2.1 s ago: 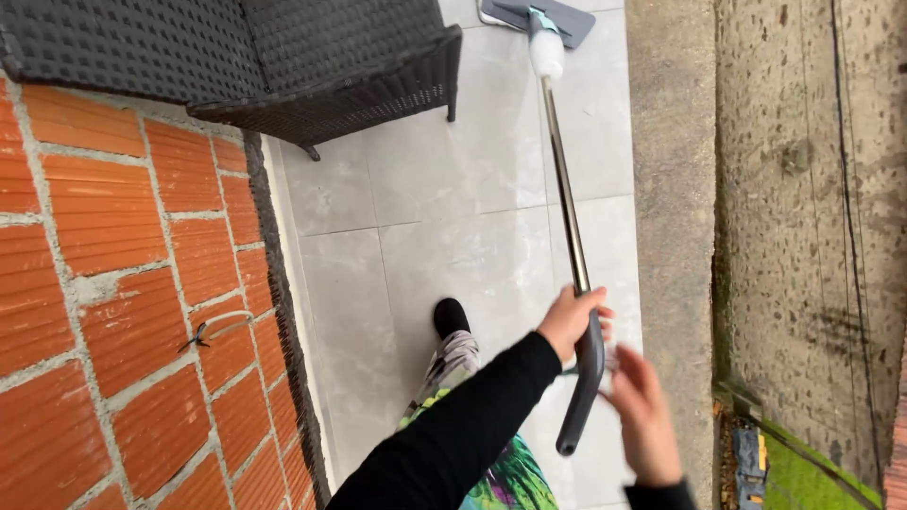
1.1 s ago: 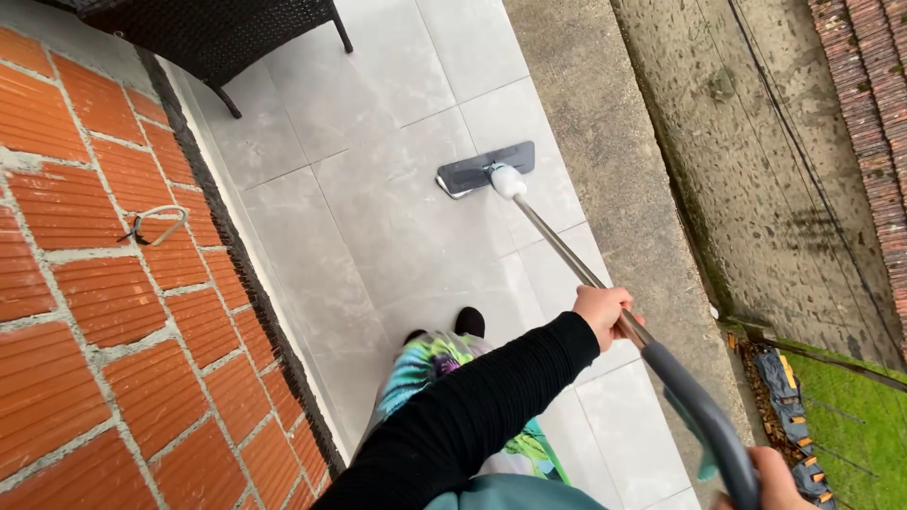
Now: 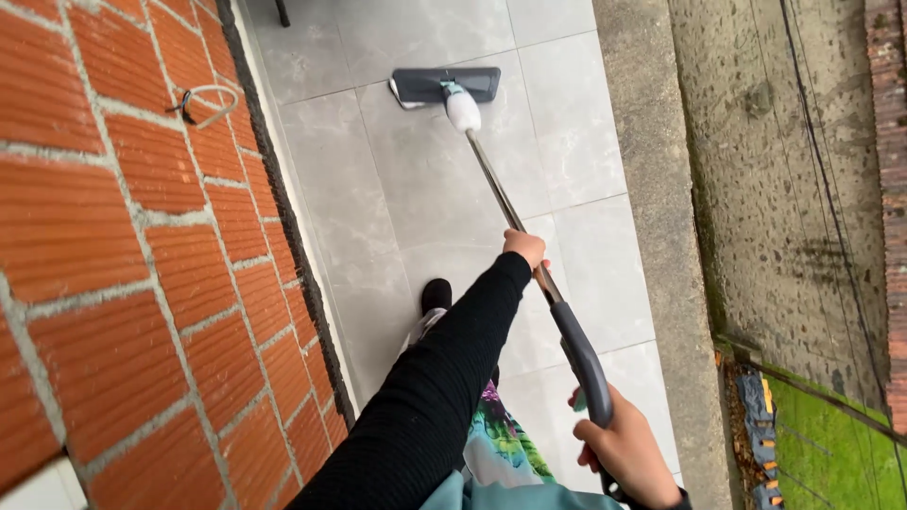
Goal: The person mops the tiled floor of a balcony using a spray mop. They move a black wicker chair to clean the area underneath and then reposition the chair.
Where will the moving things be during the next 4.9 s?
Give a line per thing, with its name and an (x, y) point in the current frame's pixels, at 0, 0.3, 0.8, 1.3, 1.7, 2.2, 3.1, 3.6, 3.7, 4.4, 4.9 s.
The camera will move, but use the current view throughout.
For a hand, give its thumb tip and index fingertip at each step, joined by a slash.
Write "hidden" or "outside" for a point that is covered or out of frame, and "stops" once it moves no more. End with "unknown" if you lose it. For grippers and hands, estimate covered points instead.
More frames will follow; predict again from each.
spray mop: (507, 210) (524, 298) (526, 324) (473, 230) (386, 165) (349, 196) (479, 421) (356, 307) (356, 304) (460, 356) (410, 288)
left hand: (527, 247)/(525, 240) (557, 316)/(546, 311) (557, 329)/(546, 327) (521, 262)/(508, 250) (433, 190)/(438, 192) (401, 227)/(390, 219) (527, 415)/(508, 407) (401, 338)/(391, 331) (404, 337)/(391, 326) (510, 368)/(498, 358) (457, 317)/(448, 303)
right hand: (582, 433)/(571, 408) outside outside (505, 390)/(521, 406) (411, 310)/(421, 301) (407, 326)/(407, 312) outside (430, 414)/(429, 390) (425, 413)/(428, 389) outside (428, 388)/(441, 389)

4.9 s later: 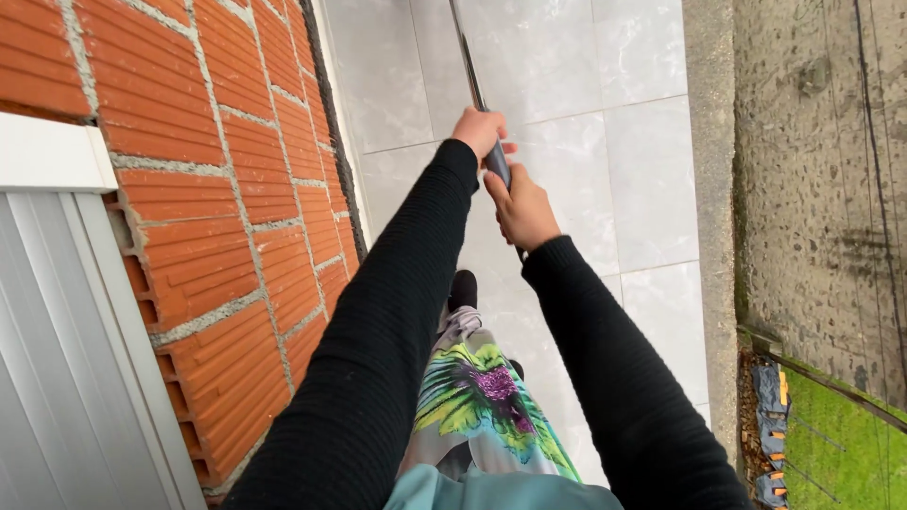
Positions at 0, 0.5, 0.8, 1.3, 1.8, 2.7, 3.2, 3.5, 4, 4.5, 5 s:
spray mop: (472, 78) (601, 307) (627, 352) (597, 180) (607, 99) (692, 367) (701, 254) (674, 350) (647, 409) (632, 385) (588, 226)
left hand: (515, 137)/(505, 129) (631, 356)/(614, 343) (665, 400)/(642, 384) (626, 245)/(592, 211) (611, 180)/(595, 140) (710, 391)/(708, 396) (700, 279)/(692, 281) (682, 365)/(679, 372) (679, 420)/(680, 429) (669, 402)/(672, 416) (607, 248)/(609, 267)
right hand: (487, 177)/(498, 194) (647, 493)/outside outside (594, 288)/(599, 292) (586, 195)/(598, 200) outside (671, 371)/(676, 358) outside outside outside (651, 408)/(659, 389)

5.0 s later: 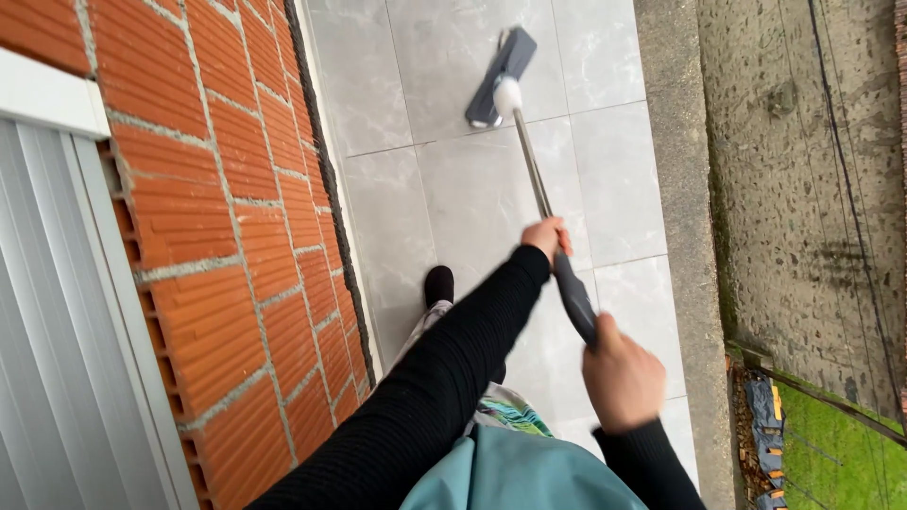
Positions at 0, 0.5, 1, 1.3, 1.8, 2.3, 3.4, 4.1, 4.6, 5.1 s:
spray mop: (540, 195) (411, 83) (399, 151) (459, 260) (540, 405) (485, 362) (442, 355) (372, 214) (485, 384) (539, 462)
left hand: (564, 224)/(567, 240) (449, 125)/(455, 134) (448, 191)/(424, 181) (504, 278)/(487, 268) (578, 387)/(570, 387) (533, 353)/(504, 342) (483, 359)/(475, 350) (416, 264)/(396, 248) (501, 392)/(495, 379) (557, 434)/(552, 435)
right hand: (594, 348)/(601, 330) (482, 174)/(472, 152) (507, 249)/(485, 230) (612, 368)/(575, 353) (772, 470)/(697, 471) (654, 485)/(662, 482) outside/(594, 506) (401, 306)/(420, 295) outside outside

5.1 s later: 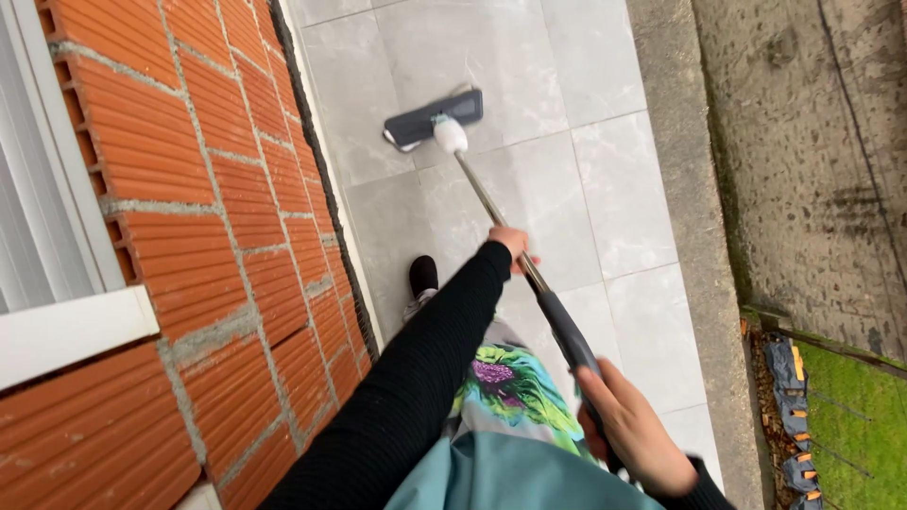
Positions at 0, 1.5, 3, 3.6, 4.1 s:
spray mop: (495, 215) (472, 121) (549, 40) (610, 278) (608, 382)
left hand: (527, 239)/(523, 245) (529, 224)/(507, 205) (555, 135)/(551, 124) (614, 337)/(598, 318) (625, 429)/(619, 425)
right hand: (576, 367)/(568, 389) (504, 251)/(506, 273) (527, 122)/(532, 136) (592, 405)/(581, 413) outside

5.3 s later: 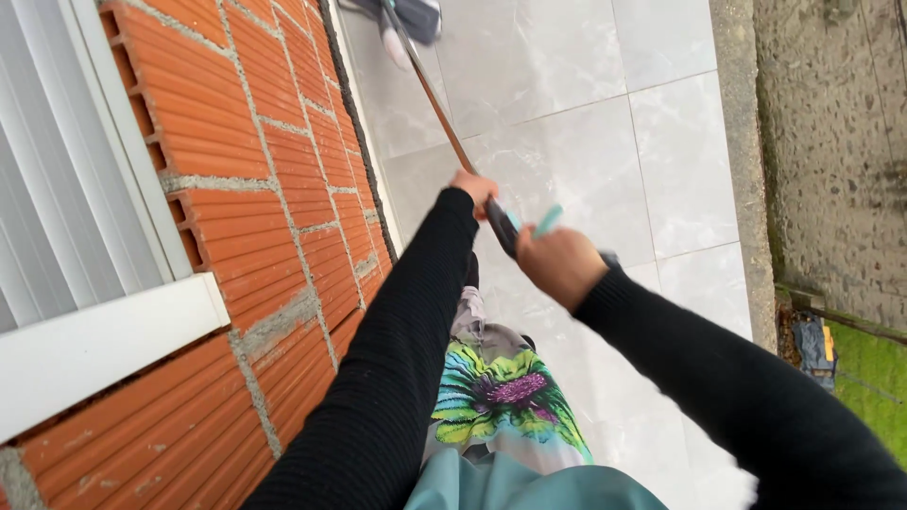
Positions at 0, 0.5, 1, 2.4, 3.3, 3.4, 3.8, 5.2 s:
spray mop: (449, 132) (543, 303) (449, 172) (485, 236) (523, 328) (508, 300) (456, 217) (467, 229)
left hand: (497, 198)/(478, 182) (619, 353)/(591, 337) (508, 224)/(488, 211) (525, 239)/(512, 243) (571, 333)/(549, 321) (563, 323)/(542, 306) (497, 238)/(494, 235) (510, 263)/(488, 247)
right hand: (543, 255)/(532, 231) (810, 495)/(725, 438) (587, 314)/(563, 281) (580, 439)/(578, 403) outside/(612, 498) (577, 468)/(576, 444) (502, 338)/(494, 347) (503, 347)/(508, 346)

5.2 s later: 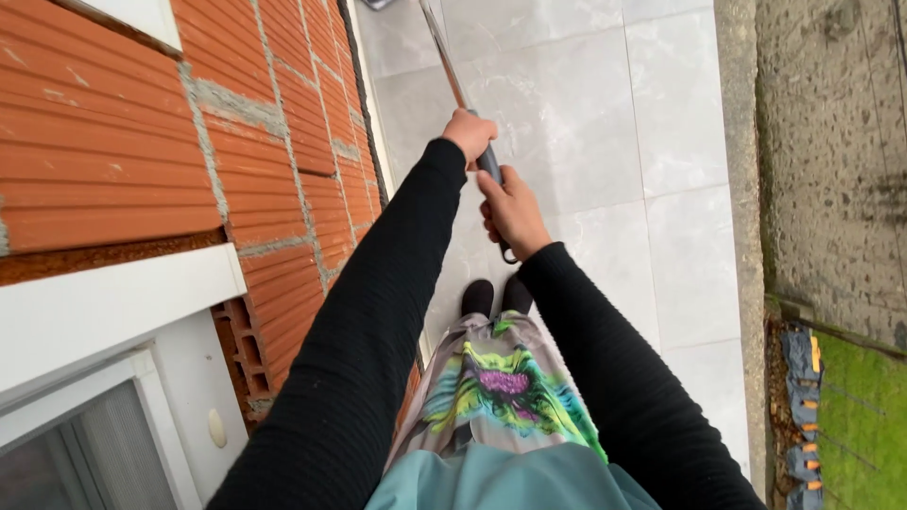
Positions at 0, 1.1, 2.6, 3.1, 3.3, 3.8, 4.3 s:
spray mop: (451, 78) (552, 128) (679, 308) (713, 450) (715, 456) (737, 257) (739, 330)
left hand: (495, 142)/(474, 131) (579, 188)/(553, 169) (683, 360)/(659, 329) outside/(694, 476) outside/(695, 491) (713, 313)/(697, 288) (714, 390)/(704, 373)
right hand: (479, 183)/(484, 191) (559, 233)/(563, 247) (679, 409)/(674, 412) outside outside (736, 379)/(726, 377) (726, 465)/(719, 454)

